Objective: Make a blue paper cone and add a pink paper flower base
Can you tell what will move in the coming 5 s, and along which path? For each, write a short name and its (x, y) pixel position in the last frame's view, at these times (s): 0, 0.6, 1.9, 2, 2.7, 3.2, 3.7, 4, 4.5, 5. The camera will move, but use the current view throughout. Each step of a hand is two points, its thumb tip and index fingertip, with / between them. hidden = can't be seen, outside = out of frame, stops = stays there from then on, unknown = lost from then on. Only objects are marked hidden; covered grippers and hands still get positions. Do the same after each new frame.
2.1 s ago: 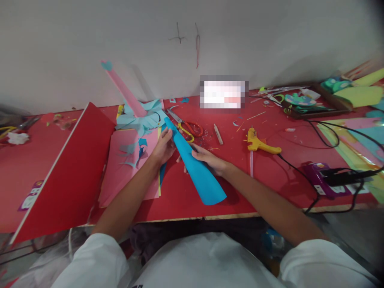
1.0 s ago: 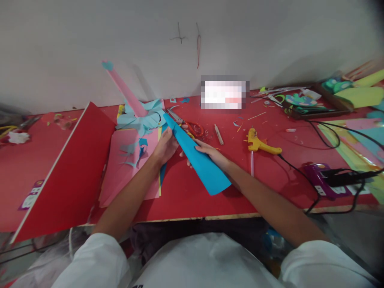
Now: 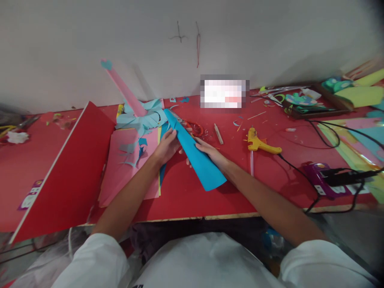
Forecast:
blue paper cone: (196, 156) (175, 150) (176, 155) (175, 154) (177, 155) (177, 155) (179, 156) (186, 152) (182, 152) (182, 152)
yellow hot glue gun: (257, 143) (257, 143) (208, 131) (206, 134) (203, 136) (201, 139) stops
left hand: (178, 128)/(183, 128) (165, 120)/(177, 127) (181, 126)/(188, 137) (179, 124)/(188, 135) (186, 136)/(188, 129) (187, 137)/(190, 131) (186, 136)/(188, 128) (182, 136)/(187, 125) (188, 142)/(187, 125) (188, 141)/(186, 126)
right hand: (193, 143)/(184, 138) (194, 141)/(191, 146) (200, 137)/(199, 136) (201, 139)/(199, 137) (199, 142)/(199, 141) (197, 143)/(200, 144) (196, 144)/(200, 146) (197, 142)/(200, 141) (196, 143)/(199, 143) (196, 144)/(199, 145)

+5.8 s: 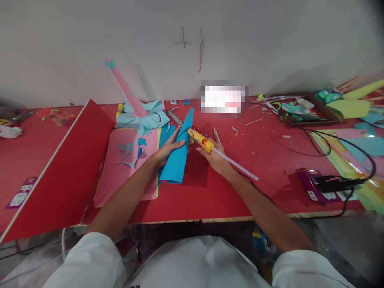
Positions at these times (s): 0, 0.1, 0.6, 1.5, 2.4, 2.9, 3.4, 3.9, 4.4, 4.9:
blue paper cone: (179, 152) (179, 152) (179, 152) (178, 148) (180, 145) stops
left hand: (185, 141)/(182, 125) (185, 141)/(182, 126) (186, 142)/(181, 126) (179, 132)/(182, 125) (180, 131)/(184, 127) (176, 126)/(189, 127) (178, 129)/(188, 135) (178, 129)/(191, 134) (176, 129)/(190, 138) (175, 129)/(189, 135)

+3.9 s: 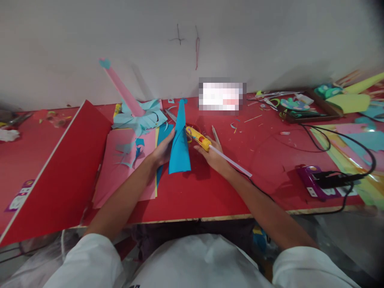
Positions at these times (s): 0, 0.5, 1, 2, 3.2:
yellow hot glue gun: (199, 138) (196, 143) (195, 144) hidden (192, 147)
left hand: (176, 128)/(189, 133) (174, 129)/(188, 137) (173, 128)/(187, 134) (176, 127)/(180, 122) (177, 128)/(182, 128)

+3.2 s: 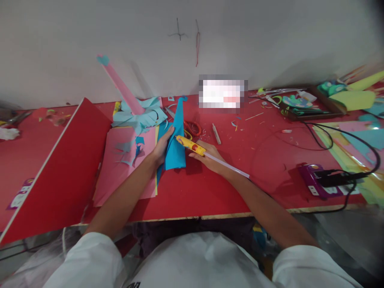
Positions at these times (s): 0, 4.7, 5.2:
yellow hot glue gun: (192, 146) (196, 143) (202, 136)
right hand: (187, 153)/(195, 153) (191, 148)/(196, 149) (204, 142)/(204, 134)

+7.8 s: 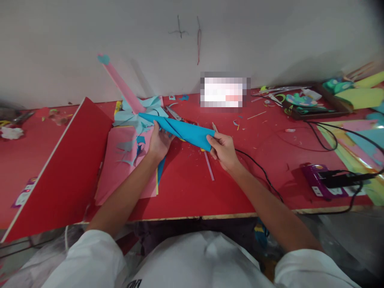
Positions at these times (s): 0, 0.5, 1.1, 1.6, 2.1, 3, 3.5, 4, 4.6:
blue paper cone: (182, 131) (183, 126) (188, 123) (187, 123) (187, 123) stops
left hand: (155, 118)/(165, 120) (140, 116)/(139, 118) (147, 117)/(146, 121) stops
right hand: (206, 134)/(210, 145) (210, 132)/(220, 144) (217, 126)/(227, 138) (218, 126)/(222, 136) (213, 129)/(220, 138) (222, 124)/(222, 130) (223, 123)/(222, 129) (220, 126)/(217, 129) (213, 128)/(215, 133)

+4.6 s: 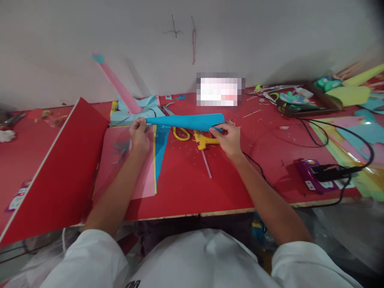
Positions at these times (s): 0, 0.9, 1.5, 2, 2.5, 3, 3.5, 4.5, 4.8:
blue paper cone: (187, 122) (188, 124) (182, 125) (179, 129) (178, 123) (180, 122) (184, 123) (187, 121) (188, 122)
yellow hot glue gun: (203, 140) (203, 140) (203, 140) (203, 143) (238, 132) (248, 133) stops
right hand: (210, 127)/(211, 131) (211, 126)/(213, 132) (206, 132)/(209, 137) (215, 143)/(208, 137) (254, 139)/(245, 132) (214, 112)/(214, 109) (215, 121)/(214, 114) (213, 125)/(208, 123) (213, 123)/(209, 121)

